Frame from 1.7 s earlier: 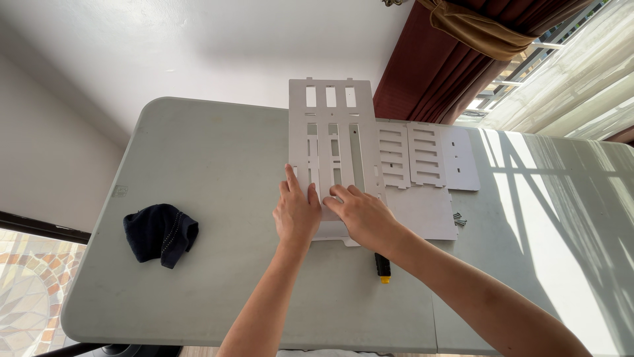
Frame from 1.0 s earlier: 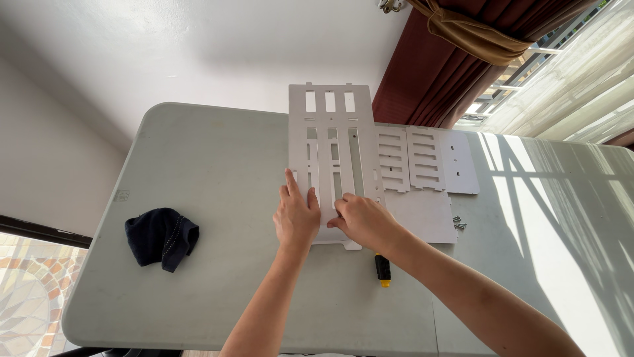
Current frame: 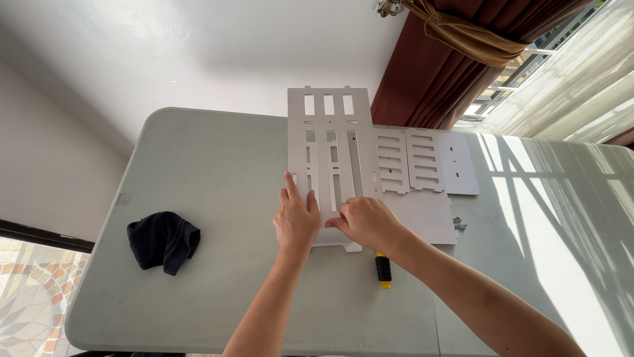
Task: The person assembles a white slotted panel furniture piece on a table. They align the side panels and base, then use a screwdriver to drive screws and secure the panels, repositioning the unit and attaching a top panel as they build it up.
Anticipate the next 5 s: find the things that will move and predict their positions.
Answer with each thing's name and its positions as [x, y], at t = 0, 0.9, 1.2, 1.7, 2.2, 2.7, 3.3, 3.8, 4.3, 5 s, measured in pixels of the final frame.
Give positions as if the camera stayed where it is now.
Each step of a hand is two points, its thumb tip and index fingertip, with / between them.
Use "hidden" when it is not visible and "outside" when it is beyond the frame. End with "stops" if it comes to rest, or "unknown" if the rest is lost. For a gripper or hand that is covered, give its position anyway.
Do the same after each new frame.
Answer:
right hand: [333, 227]/[355, 228] [338, 227]/[331, 213] [343, 223]/[342, 224] [335, 220]/[346, 221] [335, 225]/[339, 216] [346, 226]/[335, 218] [338, 231]/[331, 214] [347, 219]/[332, 215] [343, 221]/[331, 222] [335, 227]/[340, 210]

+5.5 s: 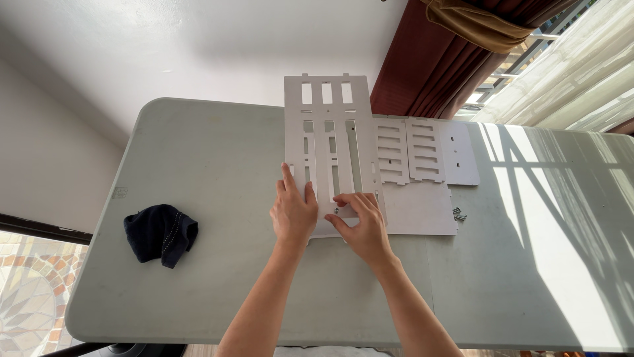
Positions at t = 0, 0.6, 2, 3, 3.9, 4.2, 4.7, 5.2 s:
right hand: [331, 218]/[338, 204] [334, 214]/[336, 196] [335, 213]/[333, 198] [334, 217]/[334, 202] [334, 209]/[331, 204] [331, 214]/[335, 206] [337, 209]/[340, 205] [347, 220]/[328, 211]

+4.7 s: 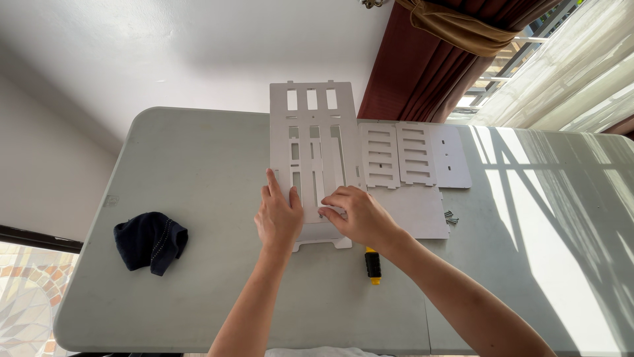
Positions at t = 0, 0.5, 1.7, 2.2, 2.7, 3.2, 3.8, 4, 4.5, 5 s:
right hand: [320, 211]/[324, 208] [331, 222]/[312, 214] [317, 226]/[318, 215] [324, 218]/[322, 221] [308, 222]/[330, 220] [308, 223]/[328, 217] [310, 223]/[327, 216] [319, 216]/[322, 216] [313, 219]/[323, 218] [312, 221]/[331, 219]

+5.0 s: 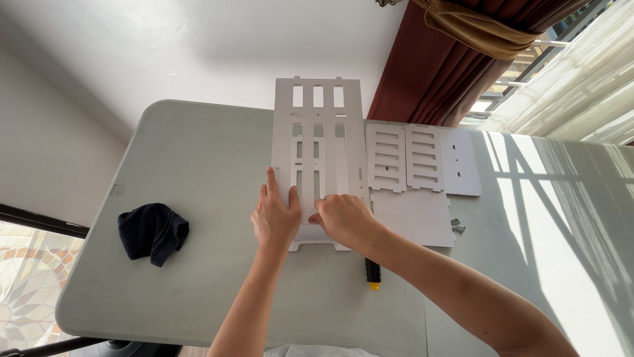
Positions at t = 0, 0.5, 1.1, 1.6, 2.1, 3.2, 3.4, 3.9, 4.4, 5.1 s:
white slotted side panel: [318, 151] [319, 151] [319, 151] [319, 160] [320, 165] [319, 156] [328, 155] stops
small metal screw: hidden hidden hidden [319, 217] [369, 210] [411, 233] [440, 237] [467, 225] [452, 217] hidden
left hand: [291, 190]/[267, 171] [292, 190]/[267, 170] [292, 191]/[267, 172] [293, 194]/[270, 176] [286, 199]/[270, 176] [285, 197]/[279, 179] [339, 204]/[337, 188] [419, 218]/[418, 209] [414, 218]/[413, 208] [379, 210]/[378, 196]
right hand: [311, 221]/[331, 220] [310, 221]/[330, 223] [316, 221]/[328, 222] [324, 214]/[319, 216] [375, 211]/[374, 206] [417, 238]/[414, 228] [448, 244]/[444, 233] [476, 229]/[472, 226] [457, 219]/[454, 214] [458, 210]/[456, 207]

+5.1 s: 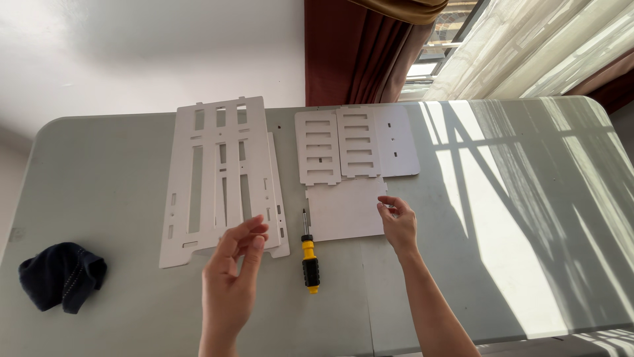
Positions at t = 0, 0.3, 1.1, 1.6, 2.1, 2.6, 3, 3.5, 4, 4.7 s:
white slotted side panel: [221, 177] [221, 177] [214, 186] [210, 183] [201, 176] [264, 170] [317, 167] [337, 148] [335, 151] [349, 148]
left hand: [258, 240]/[261, 221] [136, 244]/[141, 229] [170, 224]/[176, 212] [168, 231]/[170, 212] [158, 235]/[159, 212] [218, 245]/[213, 215] [276, 245]/[269, 216] [259, 221]/[265, 206] [239, 204]/[248, 193] [220, 202]/[229, 191]
right hand: [380, 203]/[378, 199] [336, 200]/[336, 195] [259, 203]/[275, 183] [252, 206]/[269, 181] [254, 206]/[269, 177] [315, 177]/[310, 163] [368, 146]/[338, 142] [340, 195]/[332, 157] [336, 189]/[328, 167] [347, 173]/[342, 160]

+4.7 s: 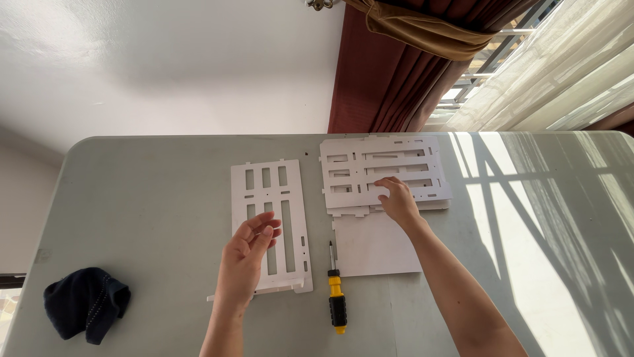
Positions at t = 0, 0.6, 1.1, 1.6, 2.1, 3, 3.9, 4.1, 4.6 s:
white slotted panel with attached base: [269, 226] [269, 226] [273, 229] [271, 228] [285, 210] [267, 208] [216, 240] [218, 242] [238, 240]
left hand: [267, 228]/[273, 216] [186, 273]/[199, 253] [221, 272]/[229, 289] [234, 280]/[243, 285] [230, 285]/[235, 271] [301, 287]/[254, 220] [209, 287]/[206, 250] [216, 292]/[215, 254] [276, 304]/[293, 288]
right hand: [382, 197]/[376, 184] [339, 240]/[333, 253] [313, 261]/[308, 280] [306, 272]/[302, 274] [299, 274]/[300, 261] [290, 252]/[294, 252] [306, 279]/[310, 251] [297, 268]/[307, 250] [312, 239]/[320, 221]

